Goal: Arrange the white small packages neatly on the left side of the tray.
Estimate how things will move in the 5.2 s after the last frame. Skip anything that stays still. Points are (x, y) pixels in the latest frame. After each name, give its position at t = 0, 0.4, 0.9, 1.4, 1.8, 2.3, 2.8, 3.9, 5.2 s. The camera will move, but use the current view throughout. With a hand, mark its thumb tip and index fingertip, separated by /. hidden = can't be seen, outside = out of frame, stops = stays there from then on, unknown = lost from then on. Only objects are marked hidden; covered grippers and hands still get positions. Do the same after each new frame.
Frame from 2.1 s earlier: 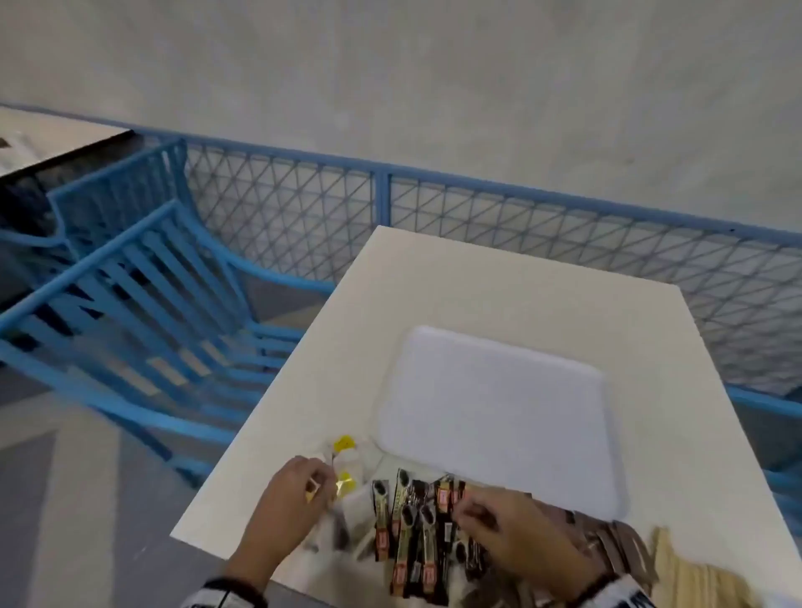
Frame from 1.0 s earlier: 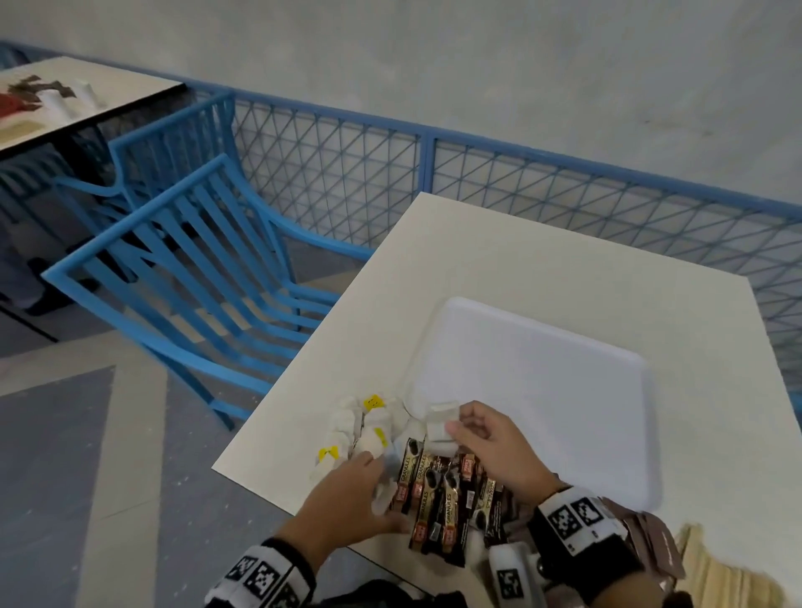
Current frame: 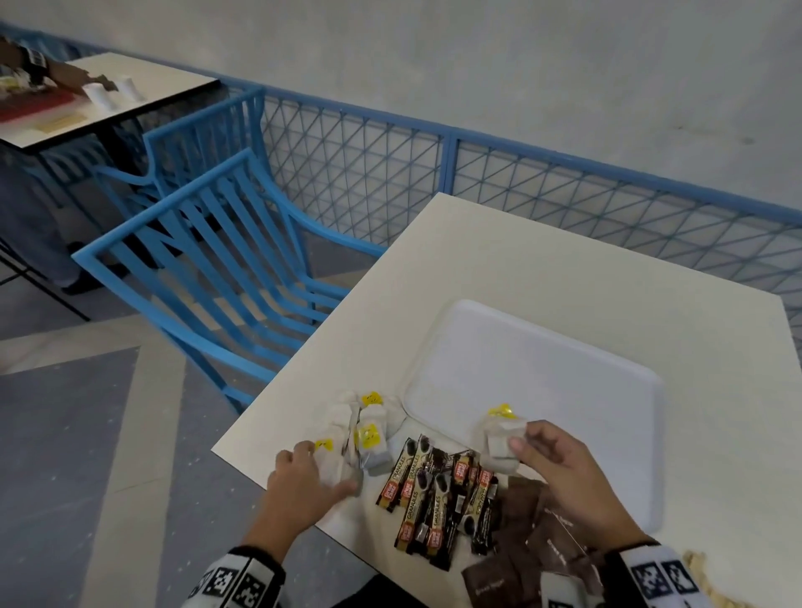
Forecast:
bunch of white tea bags: (332, 456) (336, 456) (360, 396) (400, 373) (413, 349) (421, 296) (388, 256) (397, 248) (391, 280)
white tea bag: (501, 439) (497, 457) (412, 422) (430, 395) (439, 376) (453, 351) (481, 326) (470, 293) (467, 283)
left hand: (359, 479)/(315, 446) (340, 474)/(316, 482) (382, 411)/(389, 404) (426, 395)/(438, 373) (444, 402)/(441, 380) (449, 382)/(440, 371) (407, 337)/(389, 340) (405, 334)/(400, 329) (394, 343)/(402, 336)
right hand: (520, 450)/(508, 443) (506, 457)/(498, 456) (420, 419)/(422, 418) (428, 392)/(431, 397) (436, 391)/(434, 383) (452, 362)/(455, 365) (478, 341)/(472, 338) (470, 302)/(487, 301) (490, 315)/(495, 315)

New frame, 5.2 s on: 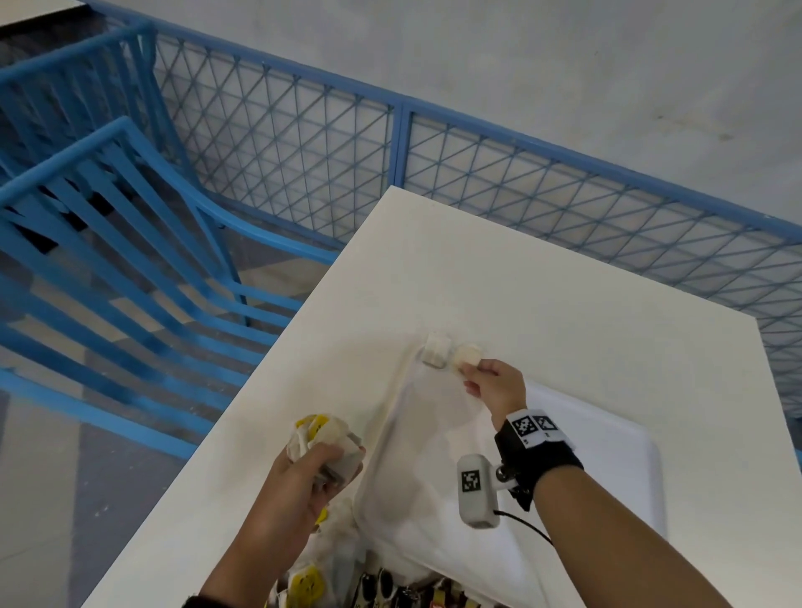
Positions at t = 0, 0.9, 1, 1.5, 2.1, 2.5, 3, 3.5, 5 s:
bunch of white tea bags: (325, 448) (335, 444) (338, 447) (315, 453) (315, 454) (318, 454) (326, 453) (326, 452) (342, 454)
white tea bag: hidden hidden hidden (362, 468) (432, 391) (434, 363) stops
white tea bag with yellow tag: hidden hidden hidden hidden (337, 451) (340, 450) (347, 451) (368, 454) (457, 365)
left hand: (339, 449)/(351, 432) (358, 442)/(367, 425) (362, 444)/(367, 426) (340, 442)/(349, 429) (330, 439)/(337, 425) (331, 440)/(338, 430) (342, 441)/(348, 433) (375, 443)/(372, 441) (358, 456)/(374, 442)
right hand: (462, 367)/(467, 368) (418, 390)/(420, 397) (394, 416)/(392, 422) (375, 469)/(370, 438) (429, 411)/(423, 399) (427, 374)/(436, 374) (427, 368)/(444, 368) (381, 459)/(372, 451) (454, 379)/(483, 367)

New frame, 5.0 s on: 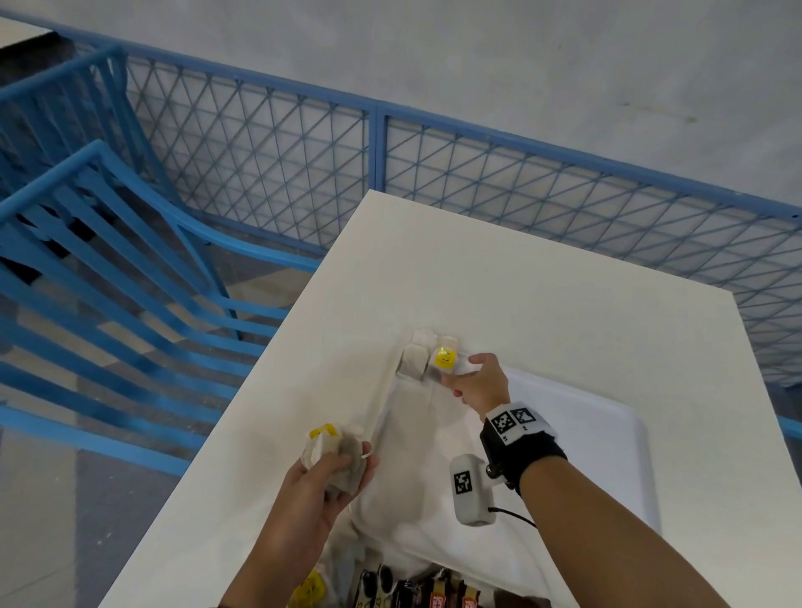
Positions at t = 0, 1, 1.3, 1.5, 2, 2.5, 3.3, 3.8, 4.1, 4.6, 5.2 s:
bunch of white tea bags: (333, 455) (330, 460) (316, 461) (308, 462) (319, 460) (323, 466) (316, 475) (315, 480) (319, 480) (337, 491) (324, 497)
white tea bag: hidden (382, 456) (383, 446) (405, 397) (411, 373) stops
white tea bag: hidden hidden hidden hidden hidden hidden (431, 414) (439, 376) stops
left hand: (349, 455)/(364, 441) (366, 448)/(368, 450) (344, 450)/(348, 452) (322, 462)/(338, 449) (336, 467)/(345, 451) (355, 468)/(348, 449) (339, 466)/(351, 465) (328, 482)/(345, 482) (331, 481)/(345, 478) (355, 489)/(371, 478) (363, 497)/(365, 493)
right hand: (442, 374)/(470, 360) (391, 469)/(389, 463) (394, 463)/(394, 456) (408, 418)/(414, 415) (412, 393)/(420, 391) (386, 408)/(385, 423) (433, 432)/(436, 427) (438, 393)/(443, 397) (439, 388)/(452, 385) (366, 466)/(364, 471) (388, 509)/(383, 483)

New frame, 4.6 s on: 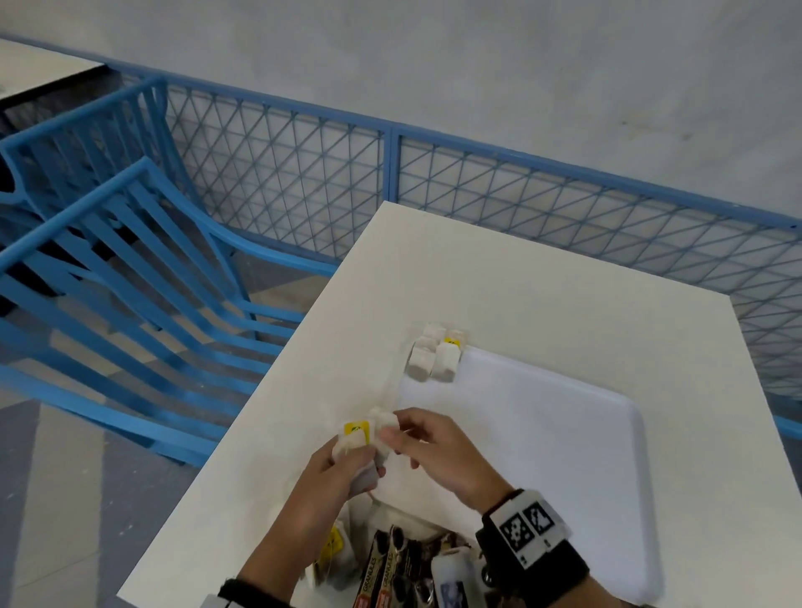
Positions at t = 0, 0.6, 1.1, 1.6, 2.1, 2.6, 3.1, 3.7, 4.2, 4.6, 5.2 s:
bunch of white tea bags: (356, 449) (345, 454) (335, 455) (347, 443) hidden hidden hidden hidden hidden hidden hidden
white tea bag: (383, 425) (390, 438) (419, 374) (416, 369) (419, 362) stops
white tea bag: hidden hidden hidden hidden (376, 436) (448, 385) (444, 371) stops
white tea bag with yellow tag: hidden hidden hidden hidden (363, 422) (408, 387) (419, 380) stops
bunch of white tea bags: hidden hidden hidden hidden hidden hidden hidden (322, 523) (304, 525) (320, 542) (295, 543)
left hand: (372, 447)/(385, 439) (378, 455)/(380, 453) (355, 466)/(358, 458) (357, 458)/(357, 451) (380, 444)/(376, 448) (410, 400)/(405, 403) (412, 389)/(405, 382) (319, 461)/(320, 456) (291, 529)/(280, 498) (293, 505)/(289, 512) (322, 556)/(319, 510)
right hand: (382, 427)/(380, 431) (400, 467)/(396, 446) (422, 397)/(422, 388) (415, 385)/(428, 381) (377, 464)/(376, 454) (447, 404)/(447, 399) (446, 382)/(454, 384) (386, 462)/(385, 461) (351, 506)/(353, 501) (351, 533)/(355, 531) (314, 509)/(331, 515)

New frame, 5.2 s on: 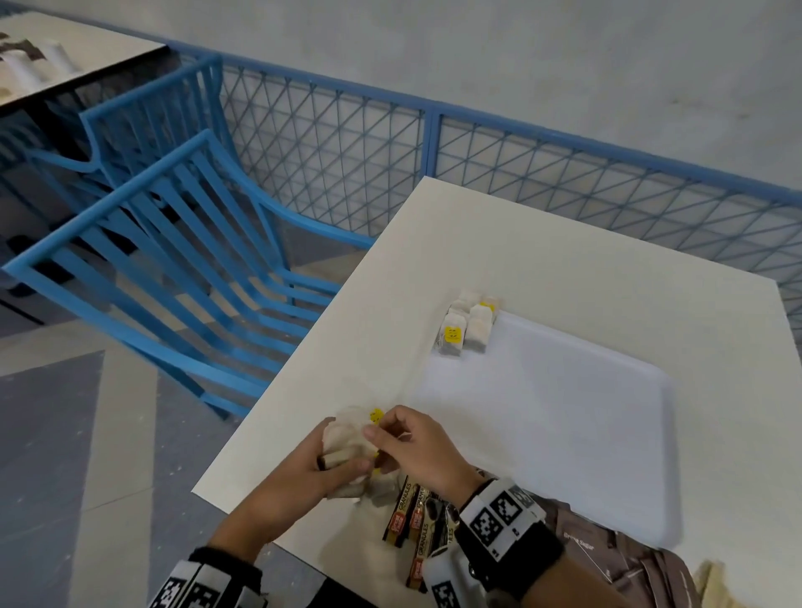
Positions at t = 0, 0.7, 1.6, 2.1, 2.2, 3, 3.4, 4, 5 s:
bunch of white tea bags: (348, 449) (318, 447) (393, 410) (412, 410) (410, 406) (372, 396) (374, 394) (375, 393) (368, 400)
white tea bag with yellow tag: hidden (380, 458) (439, 400) (450, 396) (455, 390) (482, 366) (476, 337) stops
left hand: (371, 462)/(366, 429) (335, 459)/(332, 441) (422, 423)/(425, 409) (446, 428)/(442, 394) (443, 425)/(438, 396) (403, 396)/(394, 408) (400, 393)/(399, 408) (397, 393)/(393, 394) (393, 407)/(387, 396)
right hand: (362, 427)/(376, 434) (366, 463)/(368, 437) (429, 416)/(427, 394) (448, 411)/(443, 387) (452, 405)/(445, 382) (477, 372)/(493, 359) (478, 364)/(478, 353) (473, 348)/(497, 339) (407, 384)/(420, 391)

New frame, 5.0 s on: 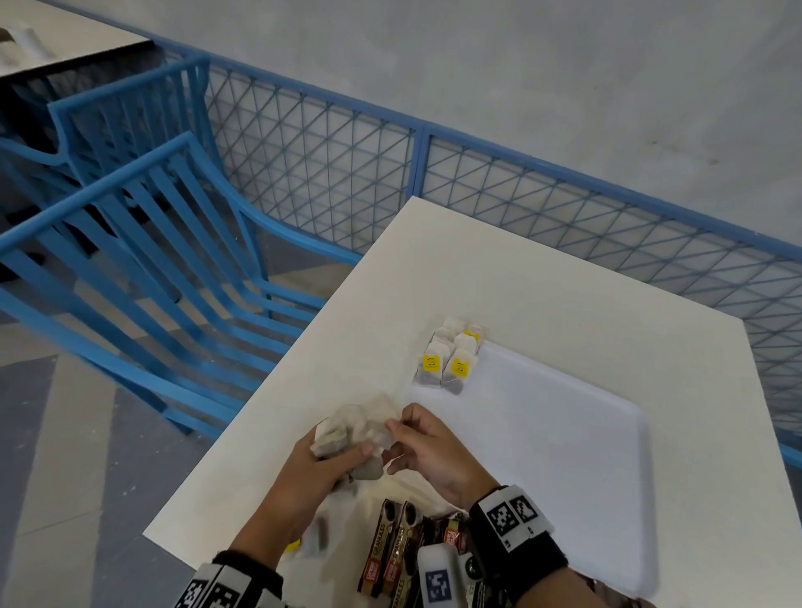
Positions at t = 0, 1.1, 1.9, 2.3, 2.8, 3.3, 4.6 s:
white tea bag: (381, 424) (429, 375) stops
white tea bag: hidden hidden (370, 444) (428, 412) (452, 386) (452, 383) (457, 387)
left hand: (373, 448)/(366, 433) (353, 437)/(348, 432) (373, 433)/(364, 432) (353, 434)/(349, 448) (346, 435)/(347, 444) (357, 437)/(355, 445) (371, 432)/(370, 446)
right hand: (388, 421)/(402, 430) (431, 387)/(454, 380) (371, 458)/(376, 452) (431, 430)/(427, 423) (447, 400)/(460, 399) (448, 391)/(462, 389) (417, 417)/(418, 410)

